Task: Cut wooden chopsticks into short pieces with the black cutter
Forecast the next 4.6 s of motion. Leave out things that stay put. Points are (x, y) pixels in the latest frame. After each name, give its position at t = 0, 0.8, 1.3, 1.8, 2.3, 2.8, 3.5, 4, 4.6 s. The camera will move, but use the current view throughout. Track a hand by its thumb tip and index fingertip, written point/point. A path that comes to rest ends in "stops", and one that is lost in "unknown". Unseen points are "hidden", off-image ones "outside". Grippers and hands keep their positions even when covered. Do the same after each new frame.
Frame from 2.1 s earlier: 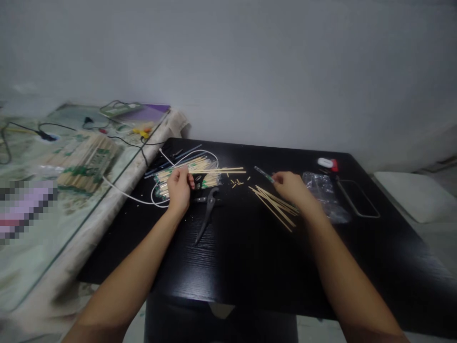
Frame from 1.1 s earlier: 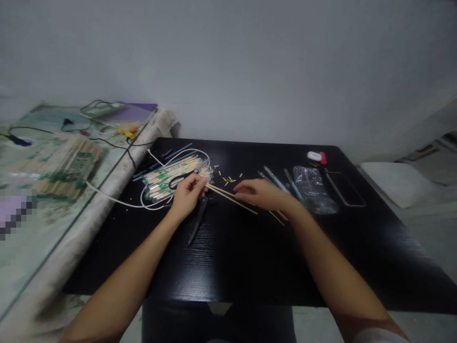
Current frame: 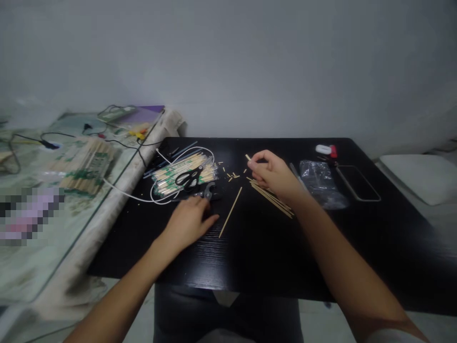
black cutter: (205, 197) (191, 193) (224, 174) (224, 177) stops
wooden chopstick: (257, 170) (265, 192) (263, 193) (252, 188) hidden hidden hidden hidden hidden
left hand: (217, 217)/(209, 213) (195, 205)/(192, 198) (227, 184)/(226, 176) (225, 190)/(225, 183) (226, 190)/(225, 185) (224, 191)/(224, 188) (221, 193)/(223, 189) (224, 191)/(226, 184) (225, 191)/(225, 184)
right hand: (245, 161)/(252, 164) (242, 167)/(237, 167) (241, 167)/(239, 168) (240, 171)/(240, 176) (238, 172)/(240, 179) (236, 172)/(240, 180) (236, 172)/(240, 180) (237, 172)/(241, 185) (238, 172)/(240, 185)

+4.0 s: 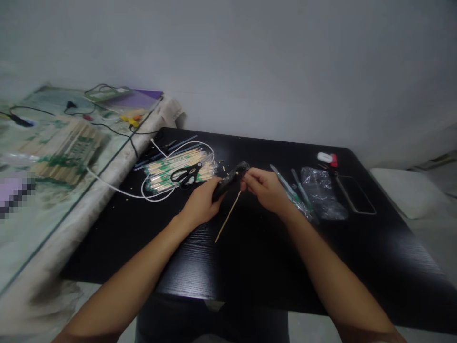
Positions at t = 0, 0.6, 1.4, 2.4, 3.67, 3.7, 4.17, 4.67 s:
black cutter: (230, 180) (230, 180) (229, 180) (229, 180) (228, 180) (228, 180) (228, 179) (216, 170)
right hand: (241, 174)/(243, 189) (242, 174)/(242, 188) (243, 175)/(243, 186) (239, 176)/(239, 180) (239, 176)/(242, 185) (239, 176)/(243, 185) (237, 176)/(237, 185) (237, 183)/(229, 178)

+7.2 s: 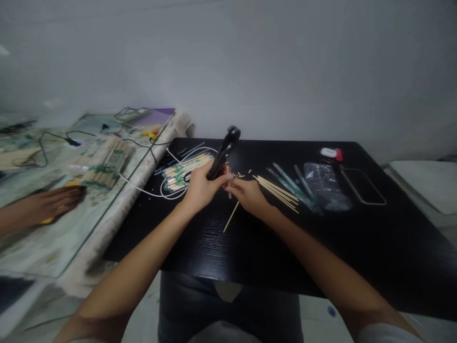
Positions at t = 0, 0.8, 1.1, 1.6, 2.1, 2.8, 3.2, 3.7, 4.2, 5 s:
black cutter: (223, 154) (224, 158) (228, 162) (221, 162) (213, 178) (215, 180) (215, 178) (222, 172) (228, 181) (227, 181)
wooden chopstick: (228, 182) (229, 184) (229, 186) (228, 186) (228, 186) (226, 186) (226, 186) (251, 185) (251, 189) (245, 181)
wooden chopstick: (230, 184) (227, 187) (227, 189) (225, 188) (227, 190) (226, 189) (227, 189) (260, 214) stops
left hand: (232, 176)/(228, 174) (232, 175)/(227, 175) (232, 177)/(228, 178) (222, 176)/(222, 176) (202, 190)/(199, 175) (191, 193)/(203, 175) (188, 190)/(200, 177) (219, 178)/(217, 180) (228, 189)/(224, 193) (224, 191)/(223, 195)
right hand: (226, 188)/(222, 187) (226, 192)/(223, 194) (226, 192)/(224, 194) (228, 184)/(223, 186) (226, 183)/(221, 187) (225, 184)/(220, 189) (225, 183)/(218, 188) (251, 202)/(251, 200) (244, 178)/(241, 179) (237, 175)/(234, 182)

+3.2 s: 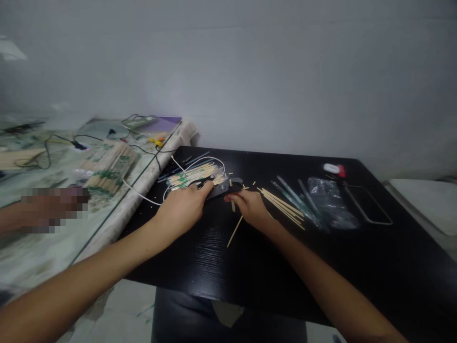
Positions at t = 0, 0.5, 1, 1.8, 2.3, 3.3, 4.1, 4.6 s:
black cutter: (221, 189) (228, 184) (233, 192) (232, 192) (230, 194) (230, 195) (231, 193) (226, 185)
wooden chopstick: (232, 197) (255, 197) (257, 202) (251, 193) (251, 195) (247, 193) (251, 194) (243, 211)
wooden chopstick: (233, 201) (266, 229) stops
left hand: (194, 200)/(206, 188) (225, 189)/(222, 191) (233, 200)/(229, 204) (229, 202)/(227, 207) (228, 202)/(228, 205) (229, 201)/(231, 200) (227, 200)/(226, 203) (236, 198)/(234, 203)
right hand: (230, 195)/(224, 199) (256, 215)/(255, 213) (250, 190)/(246, 191) (243, 187)/(240, 193) (242, 189)/(241, 197) (241, 189)/(244, 204) (243, 190)/(240, 197) (242, 189)/(245, 185)

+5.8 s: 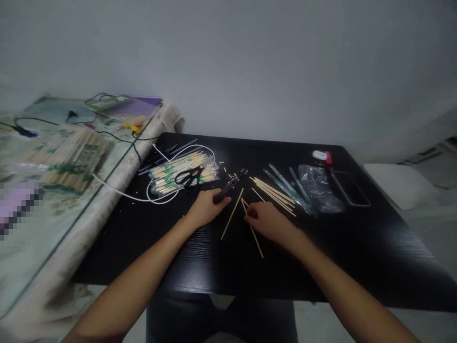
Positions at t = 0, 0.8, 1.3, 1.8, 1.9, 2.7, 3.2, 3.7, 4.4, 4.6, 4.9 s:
black cutter: (229, 187) (242, 203) (241, 201) (232, 190) (229, 187) (233, 189) stops
wooden chopstick: (252, 228) (266, 222) (275, 222) hidden hidden hidden hidden hidden hidden hidden hidden
wooden chopstick: (232, 213) (232, 213) (232, 213) (231, 203) (228, 205) (249, 196) stops
wooden chopstick: (268, 206) (268, 223) (277, 225) hidden hidden hidden hidden hidden hidden hidden hidden
left hand: (231, 198)/(223, 205) (232, 215)/(226, 212) (228, 211)/(225, 211) (225, 207)/(224, 208) (227, 206)/(225, 208) (226, 201)/(228, 194) (231, 202)/(231, 196) stops
right hand: (246, 215)/(247, 218) (269, 206)/(266, 204) (268, 206)/(259, 203) (247, 193)/(249, 185) (243, 189)/(244, 184) (248, 190)/(245, 191) (248, 190)/(246, 195) stops

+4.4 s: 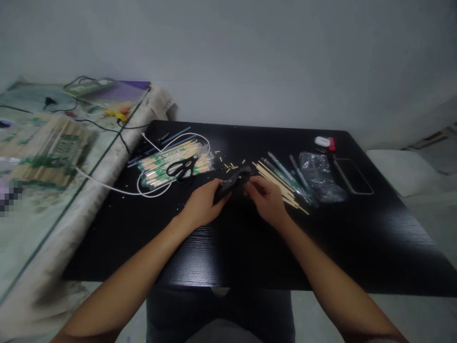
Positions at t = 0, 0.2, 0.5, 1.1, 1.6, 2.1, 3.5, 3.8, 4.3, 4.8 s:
black cutter: (232, 183) (233, 183) (232, 182) (232, 183) (232, 182) (232, 183) (231, 183) (231, 183) (225, 179) (225, 177)
wooden chopstick: (245, 189) (246, 189) (246, 188) (246, 188) (246, 188) (246, 188) (244, 187) (243, 187) (245, 186) (242, 220)
left hand: (229, 194)/(229, 188) (229, 195)/(229, 187) (229, 195)/(229, 187) (229, 195)/(229, 187) (229, 195)/(229, 187) (228, 194)/(223, 196) (221, 198)/(219, 199) (220, 197)/(219, 199) (220, 190)/(216, 199) (225, 188)/(220, 197)

